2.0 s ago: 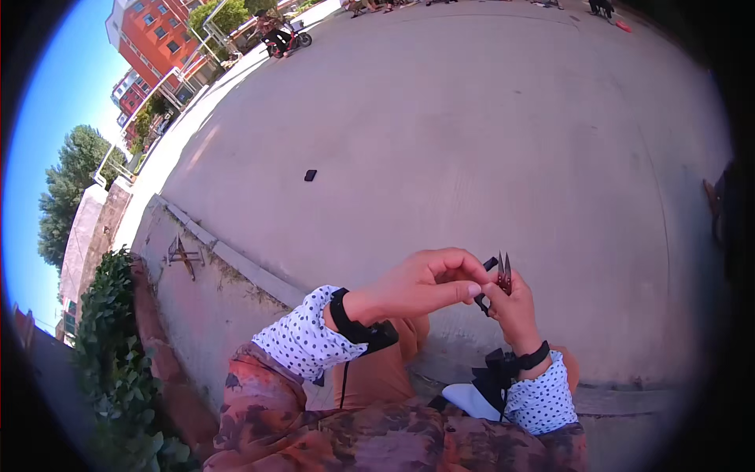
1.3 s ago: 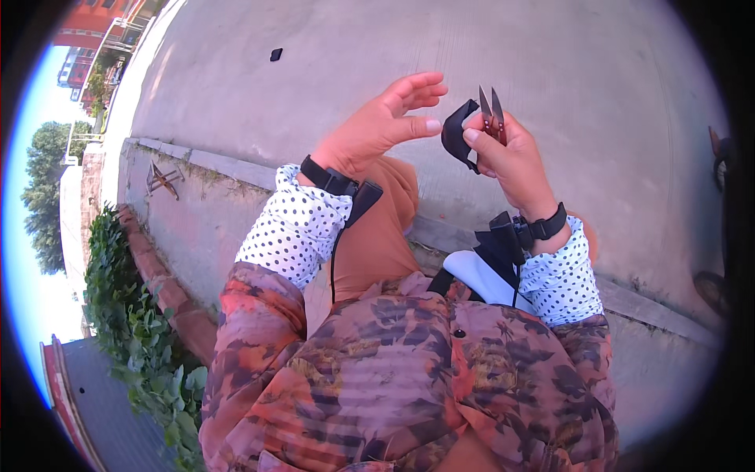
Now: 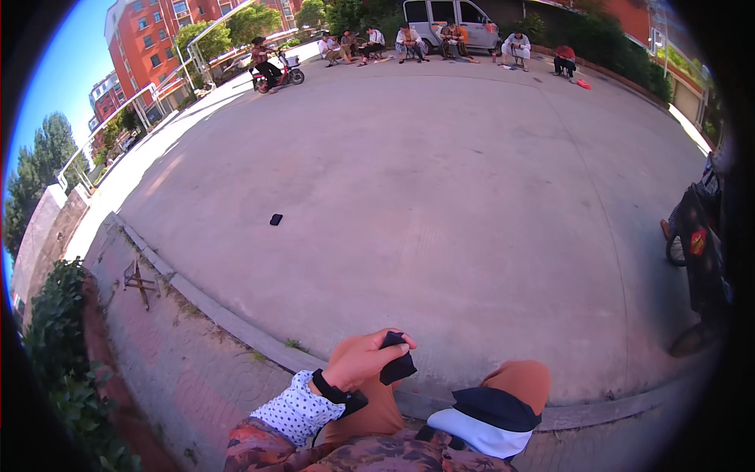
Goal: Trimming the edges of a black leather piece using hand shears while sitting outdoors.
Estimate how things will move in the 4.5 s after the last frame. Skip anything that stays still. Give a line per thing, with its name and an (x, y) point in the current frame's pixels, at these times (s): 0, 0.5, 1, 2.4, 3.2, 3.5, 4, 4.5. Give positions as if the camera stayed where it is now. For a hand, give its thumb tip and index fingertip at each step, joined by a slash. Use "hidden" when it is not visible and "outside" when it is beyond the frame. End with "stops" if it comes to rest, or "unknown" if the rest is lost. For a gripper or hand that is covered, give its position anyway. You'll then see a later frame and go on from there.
black leather piece: (396, 360) (383, 353) (387, 361) (388, 341) (289, 439) (281, 442) (267, 446) (254, 449)
left hand: (405, 345)/(412, 344) (393, 339)/(399, 340) (396, 344)/(401, 346) (401, 335)/(405, 335) (296, 448)/(296, 451) (308, 464)/(311, 462) (290, 470)/(293, 469) (266, 448)/(270, 453)
right hand: (554, 411)/(556, 411) (544, 425)/(548, 423) (530, 446)/(535, 442) (509, 380)/(519, 369) (508, 381)/(512, 377) (500, 372)/(503, 367) (495, 361)/(498, 358) (499, 363)/(501, 362)

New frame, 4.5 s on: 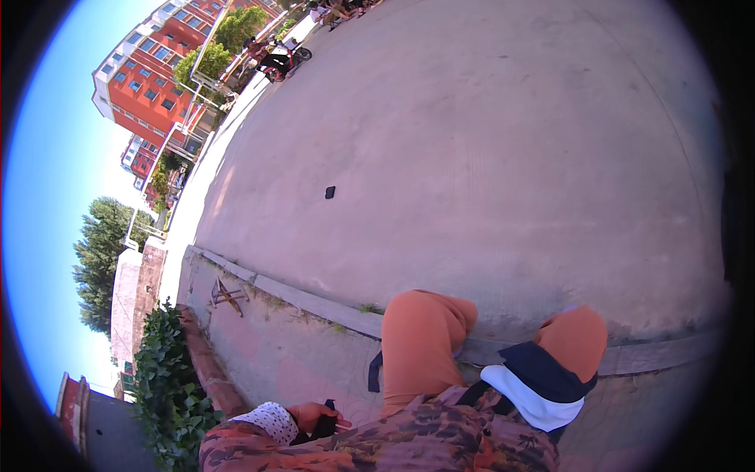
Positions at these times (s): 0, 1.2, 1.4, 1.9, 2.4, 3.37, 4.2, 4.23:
black leather piece: (327, 420) (366, 427) (432, 351) (493, 258) (480, 253) (477, 243) (461, 237) (460, 236)
small red-handled shears: hidden hidden hidden hidden (603, 222) (507, 213) (497, 213) (497, 211)
left hand: (337, 418)/(341, 422) (363, 422)/(399, 429) (437, 357)/(460, 364) (484, 234)/(492, 239) (480, 227)/(488, 228) (469, 219)/(473, 215) (432, 220)/(438, 221) (431, 220)/(438, 220)
right hand: (538, 315)/(540, 312) (513, 382)/(535, 363) (507, 385)/(524, 368) (622, 436)/(608, 441) (590, 223)/(584, 230) (488, 225)/(495, 232) (480, 222)/(483, 225) (480, 222)/(483, 225)

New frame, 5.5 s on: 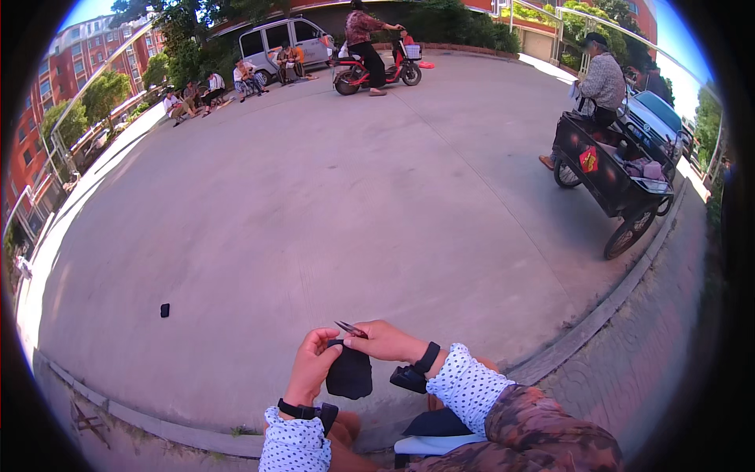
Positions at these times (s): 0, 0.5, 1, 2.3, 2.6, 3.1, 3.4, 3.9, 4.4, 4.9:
black leather piece: (349, 371) (350, 368) (354, 365) (353, 351) (346, 343) (347, 346) (347, 344) (340, 352) (346, 347) (339, 343)
small red-handled shears: (354, 330) (353, 330) (357, 323) (369, 315) (367, 314) (364, 316) (366, 315) (356, 322) (373, 305) (375, 302)
left hand: (340, 347)/(336, 334) (336, 345)/(331, 343) (338, 342)/(337, 337) (334, 333)/(334, 331) (331, 333)/(330, 333) (328, 335)/(325, 335) (325, 331)/(320, 332) (314, 342)/(308, 344) (315, 334)/(310, 332) (311, 336)/(306, 328)
right hand: (347, 341)/(349, 345) (347, 342)/(348, 341) (349, 336)/(350, 331) (360, 323)/(366, 321) (360, 324)/(369, 323) (361, 324)/(366, 323) (359, 323)/(367, 322) (353, 329)/(359, 329) (361, 312)/(367, 321) (363, 310)/(367, 318)

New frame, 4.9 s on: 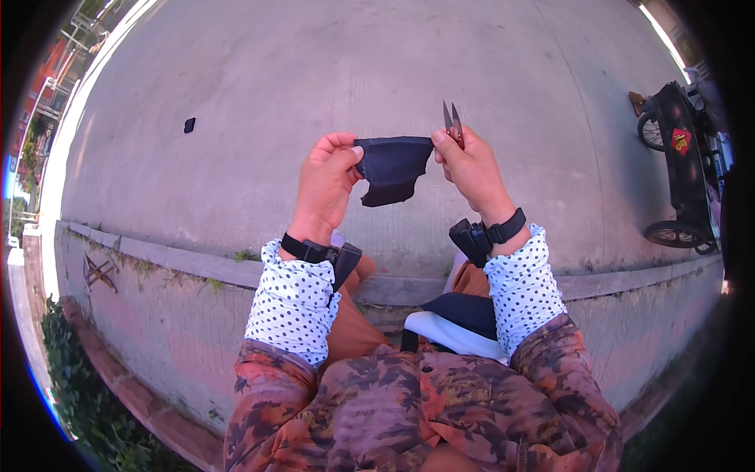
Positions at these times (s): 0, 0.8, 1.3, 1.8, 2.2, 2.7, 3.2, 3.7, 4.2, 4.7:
black leather piece: (392, 168) (400, 192) (417, 196) (409, 179) (414, 175) (408, 162) (413, 165) (424, 170) (391, 171) (387, 157)
small red-handled shears: (455, 130) (422, 145) (425, 143) (435, 136) (450, 128) (461, 123) (470, 121) (442, 129) stops
left hand: (358, 148)/(354, 137) (382, 156)/(380, 142) (380, 154)/(382, 155) (377, 147)/(387, 154) (392, 170)/(396, 166) (385, 161)/(389, 163) (378, 152)/(384, 160) (397, 167)/(391, 146) (382, 153)/(389, 144) (362, 135)/(364, 132)
right hand: (437, 134)/(437, 147) (403, 162)/(402, 157) (405, 160)/(408, 158) (412, 147)/(418, 145) (426, 139)/(428, 141) (437, 133)/(438, 134) (445, 128)/(447, 130) (421, 143)/(424, 144) (428, 130)/(422, 145) (421, 140)/(423, 146)

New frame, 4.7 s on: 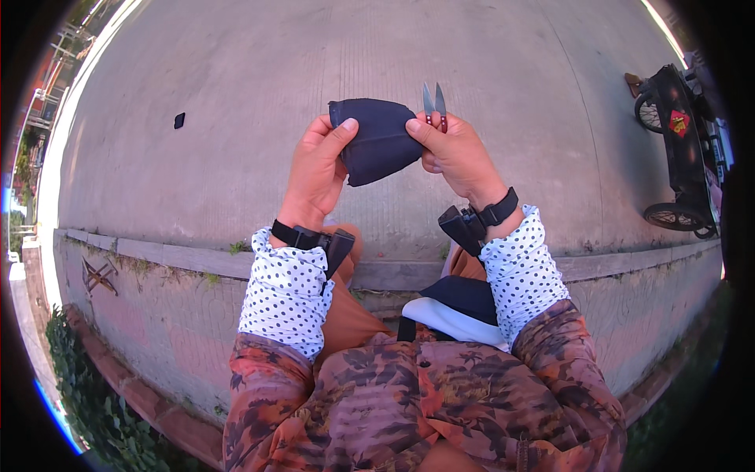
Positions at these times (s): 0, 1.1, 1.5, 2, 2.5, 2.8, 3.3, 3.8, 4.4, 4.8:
black leather piece: (377, 140) (381, 131) (369, 143) (379, 148) (374, 163) (377, 158) (379, 160) (375, 158) (367, 147) (368, 139)
small red-handled shears: (435, 112) (440, 113) (423, 127) (423, 118) (405, 136) (414, 125) (415, 125) (407, 130) (408, 127) (414, 121)
left hand: (350, 119)/(353, 116) (350, 125)/(349, 115) (347, 119)/(349, 113) (367, 127)/(376, 121) (374, 140)/(378, 139) (373, 136)/(377, 135) (376, 138)/(379, 137) (375, 136)/(374, 135) (358, 127)/(355, 124) (351, 125)/(348, 119)
right hand: (412, 121)/(414, 128) (414, 123)/(414, 116) (402, 141)/(399, 133) (399, 129)/(398, 115) (393, 141)/(403, 141) (396, 134)/(402, 138) (397, 129)/(396, 130) (388, 143)/(392, 143) (394, 137)/(401, 138) (397, 131)/(403, 132)

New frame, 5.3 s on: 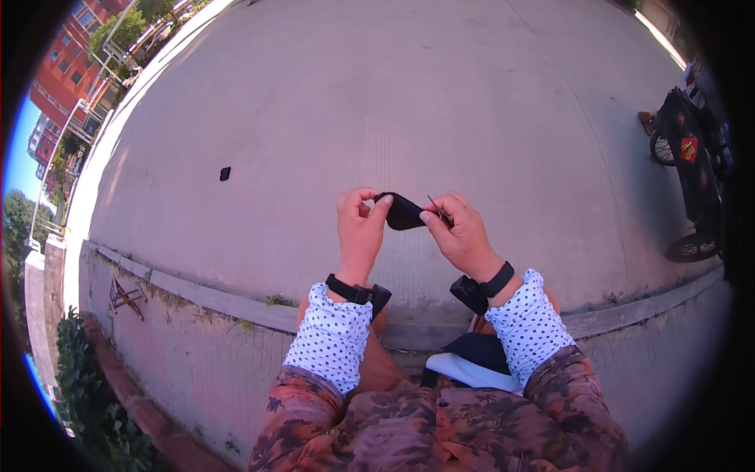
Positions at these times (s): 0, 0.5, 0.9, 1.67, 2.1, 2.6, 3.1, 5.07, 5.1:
black leather piece: (401, 211) (406, 215) (407, 214) (400, 219) (391, 218) (385, 217) (382, 217) (396, 227) (395, 227)
small red-handled shears: (441, 212) (400, 264) (397, 268) (468, 199) (459, 209) (451, 219) (460, 214) (465, 203) (469, 202)
left hand: (384, 199)/(375, 195) (380, 197)/(383, 192) (373, 200)/(380, 194) (361, 202)/(374, 196) (355, 199)/(366, 194) (347, 200)/(361, 192) (348, 200)/(361, 194) (360, 203)/(375, 200) (360, 202)/(375, 200)
right hand: (428, 217)/(431, 210) (400, 256)/(391, 240) (398, 261)/(385, 244) (448, 204)/(444, 209) (447, 208)/(435, 222) (433, 231)/(430, 239) (445, 218)/(438, 230) (443, 218)/(437, 211) (444, 216)/(437, 209)

